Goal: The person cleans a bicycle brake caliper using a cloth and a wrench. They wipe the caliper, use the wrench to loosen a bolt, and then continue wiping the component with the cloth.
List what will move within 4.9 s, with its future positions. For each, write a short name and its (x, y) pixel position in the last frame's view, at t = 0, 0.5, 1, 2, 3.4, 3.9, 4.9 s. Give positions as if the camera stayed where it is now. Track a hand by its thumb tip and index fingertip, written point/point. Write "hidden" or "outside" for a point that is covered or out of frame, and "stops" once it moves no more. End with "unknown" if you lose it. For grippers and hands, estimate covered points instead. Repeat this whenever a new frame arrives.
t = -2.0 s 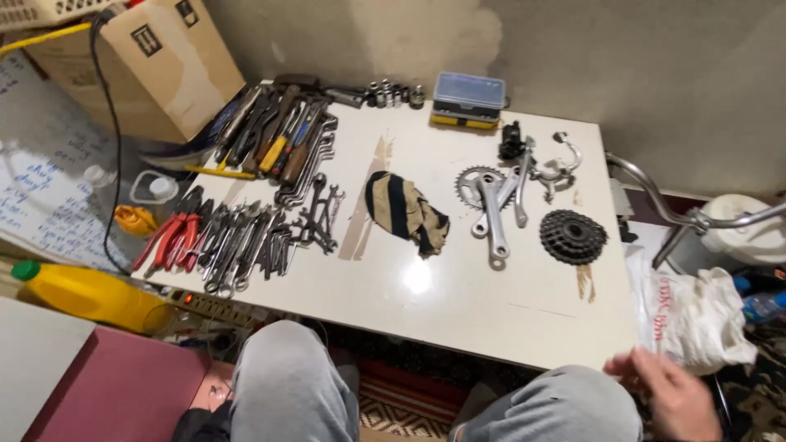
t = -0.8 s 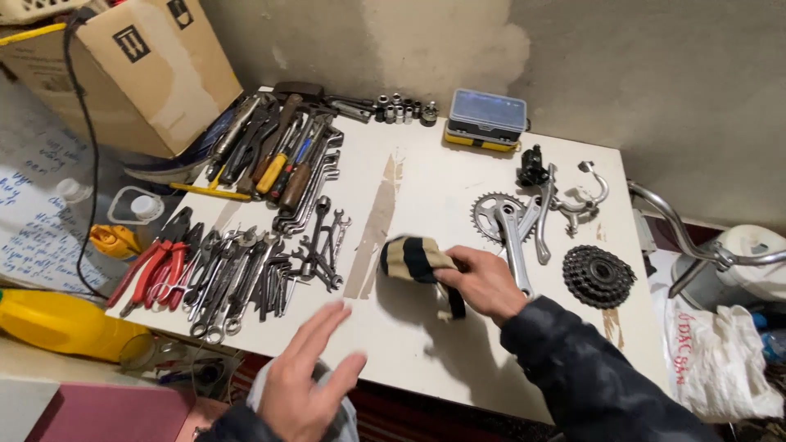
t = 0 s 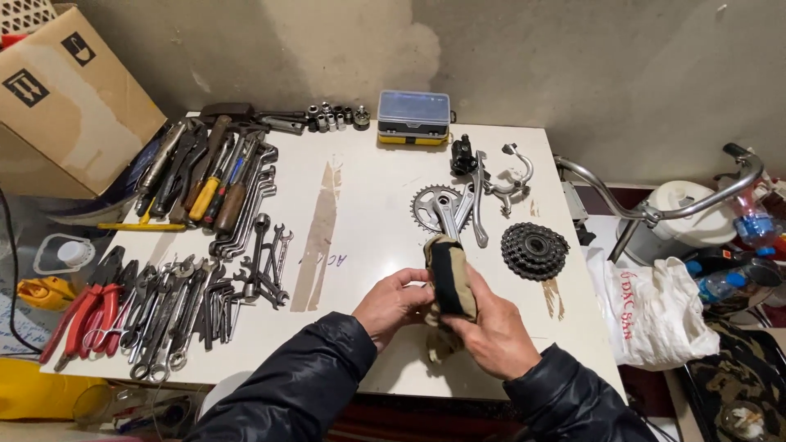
tan and black striped cloth: (448, 285) (499, 270) (510, 304) (484, 311) (478, 299) (478, 305) (492, 314)
silver crank arm with chainring: (442, 212) (446, 220) (447, 218) (436, 206) (436, 192) stops
black sprocket cluster with chain: (534, 250) (534, 250) (534, 250) (534, 250) (534, 250) (534, 250) (517, 240)
left hand: (433, 290)/(434, 280) (455, 263)/(450, 276) (468, 269)/(464, 270) (453, 247)/(442, 251) (454, 217)/(440, 208) (442, 229)/(428, 216) (445, 347)/(444, 347)
right hand: (445, 316)/(456, 256) (493, 284)/(504, 272) (493, 312)/(509, 313) (484, 336)/(473, 288) (481, 307)/(468, 280) (471, 282)/(474, 272) (508, 263)/(532, 225)

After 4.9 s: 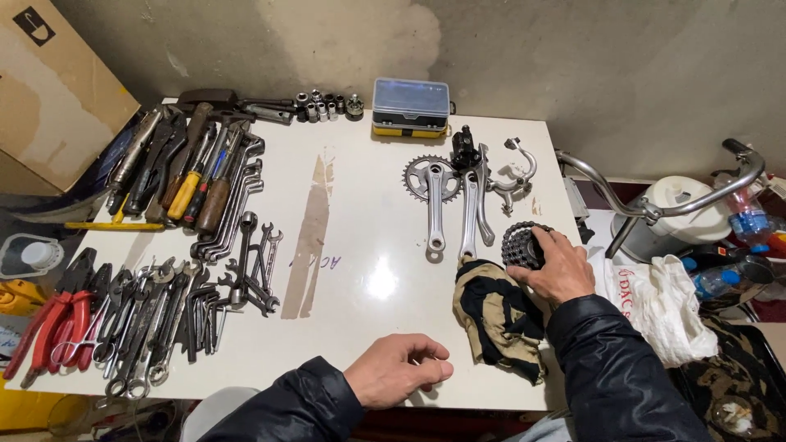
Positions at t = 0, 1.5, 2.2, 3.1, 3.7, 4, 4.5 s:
black sprocket cluster with chain: (523, 246) (534, 260) stops
silver brake caliper: (513, 174) (510, 170) (511, 169) (522, 160) (407, 287) (402, 308) (408, 288)
left hand: (449, 365)/(447, 362) (444, 361)/(446, 357) (436, 359)/(443, 358) (435, 337)/(440, 335) (358, 268)/(382, 277) (362, 286)/(396, 303) (363, 289)/(404, 276)
right hand: (511, 267)/(536, 226) (471, 198)/(482, 199) (499, 171)/(520, 185) (518, 167)/(529, 162) (420, 303)/(422, 277) (413, 320)/(409, 295) (424, 305)/(432, 268)

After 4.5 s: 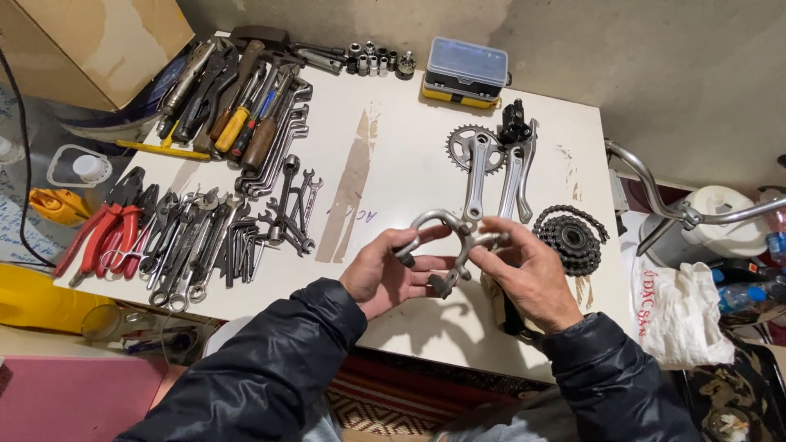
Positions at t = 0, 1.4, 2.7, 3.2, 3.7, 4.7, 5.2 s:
tan and black striped cloth: (506, 309) (506, 309) (501, 294) (505, 280) stops
black sprocket cluster with chain: (570, 241) (570, 241) (570, 241) (560, 233) (556, 227) (571, 240) (571, 240)
silver brake caliper: (448, 243) (442, 255) (435, 260) stops
left hand: (414, 232)/(450, 228) (417, 266)/(414, 251) unknown
right hand: (470, 256)/(480, 224) (461, 258)/(462, 257) (491, 257)/(494, 248) (543, 241)/(581, 219) (542, 228)/(577, 221) (459, 213)/(467, 200) (487, 202)/(488, 194)

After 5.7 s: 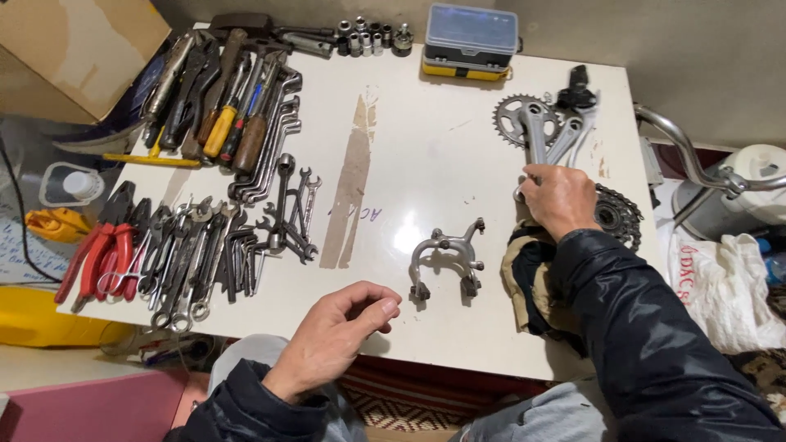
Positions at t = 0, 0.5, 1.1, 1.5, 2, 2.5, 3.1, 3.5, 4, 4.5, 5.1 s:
plain silver crank arm: (564, 142) (556, 150) (533, 166) stops
silver brake lever with black clamp: (582, 110) (566, 139) stops
double-ended socket wrench: (281, 200) (281, 200) (281, 200) (281, 200) (281, 200) (281, 200) (281, 200) (281, 200) (277, 192) (295, 215) (424, 267)
left hand: (391, 304)/(400, 309) (350, 270)/(354, 320) (241, 264)/(273, 317) (142, 329)/(157, 341) (191, 319)/(193, 319) (232, 263)/(232, 264) (183, 249)/(188, 248) (263, 250)/(258, 254) (274, 229)/(264, 236) (307, 253)/(305, 262) (389, 290)/(363, 316)
right hand: (529, 179)/(527, 168) (534, 182)/(536, 188) (556, 287)/(583, 324) (498, 310)/(530, 327) (492, 303)/(513, 320) (508, 299)/(518, 305) (507, 301)/(511, 301) (503, 306)/(509, 302) (507, 306)/(514, 305) (470, 318)/(474, 309) (412, 274)/(400, 277)

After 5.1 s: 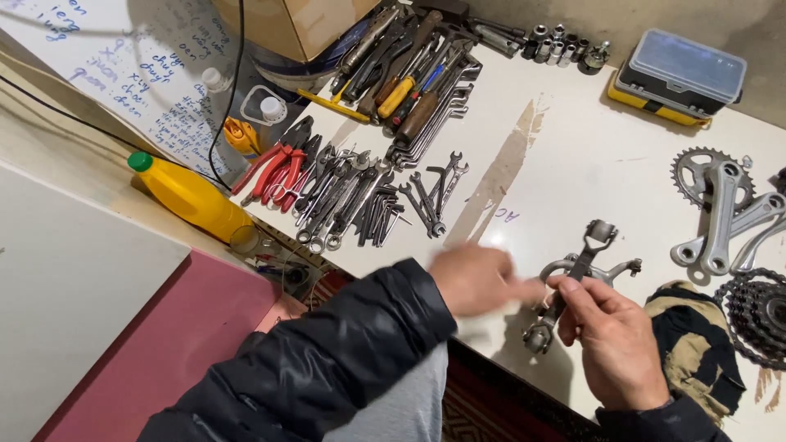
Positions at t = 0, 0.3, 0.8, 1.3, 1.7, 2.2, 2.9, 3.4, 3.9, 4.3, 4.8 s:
silver brake lever with black clamp: (770, 227) (770, 227) (770, 227) (770, 227) (770, 227) (770, 227) outside outside outside (544, 128) (527, 130)
double-ended socket wrench: (570, 282) (567, 289) (489, 300) (468, 286) stops
small shiny open-end wrench: (453, 184) (453, 184) (455, 185) (458, 199) stops
small dark open-end wrench: (426, 203) (430, 198) (435, 191) (439, 185) (446, 186) (444, 193) stops
left hand: (545, 287)/(500, 301) (458, 209)/(421, 218) (436, 208)/(423, 193) (430, 212)/(419, 196) (448, 213)/(436, 202) (436, 218)/(422, 216) (452, 211)/(426, 200) stops
right hand: (565, 283)/(547, 281) (561, 289)/(549, 289) (479, 298)/(486, 302) (465, 285)/(475, 290) (471, 288)/(486, 283) (669, 262)/(675, 256) (753, 249)/(777, 252) outside (783, 187)/(768, 195) (537, 175)/(539, 189) (509, 181)/(519, 189)

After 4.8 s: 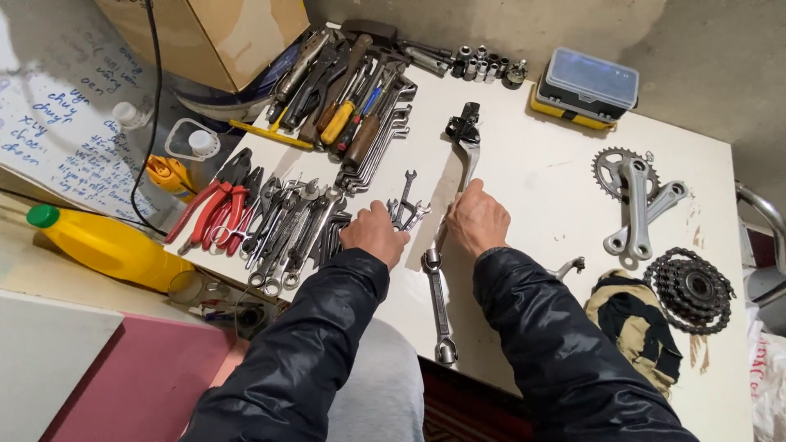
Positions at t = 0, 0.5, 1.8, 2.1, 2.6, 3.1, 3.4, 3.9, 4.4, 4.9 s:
double-ended socket wrench: (438, 307) (438, 307) (509, 314) (557, 335) (611, 330) (603, 330) (595, 323) (598, 338) (608, 320) (614, 304)
small shiny open-end wrench: (415, 216) (413, 222) (420, 232) stops
small dark open-end wrench: (395, 214) (397, 213) (381, 241) stops
left hand: (406, 231)/(378, 220) (396, 229)/(382, 230) (365, 228)/(360, 232) (335, 243)/(331, 243) (476, 264)/(472, 263) (589, 300)/(568, 318) (592, 375)/(590, 364) (595, 382)/(601, 374) (581, 308)/(585, 325) (559, 300)/(564, 279)
right hand: (458, 197)/(468, 202) (452, 233)/(460, 214) (503, 315)/(499, 293) (554, 334)/(548, 311) (612, 299)/(601, 285) (614, 298)/(615, 288) (623, 297)/(623, 294) (652, 287)/(628, 287) (676, 284)/(660, 282) (679, 304)/(695, 297)

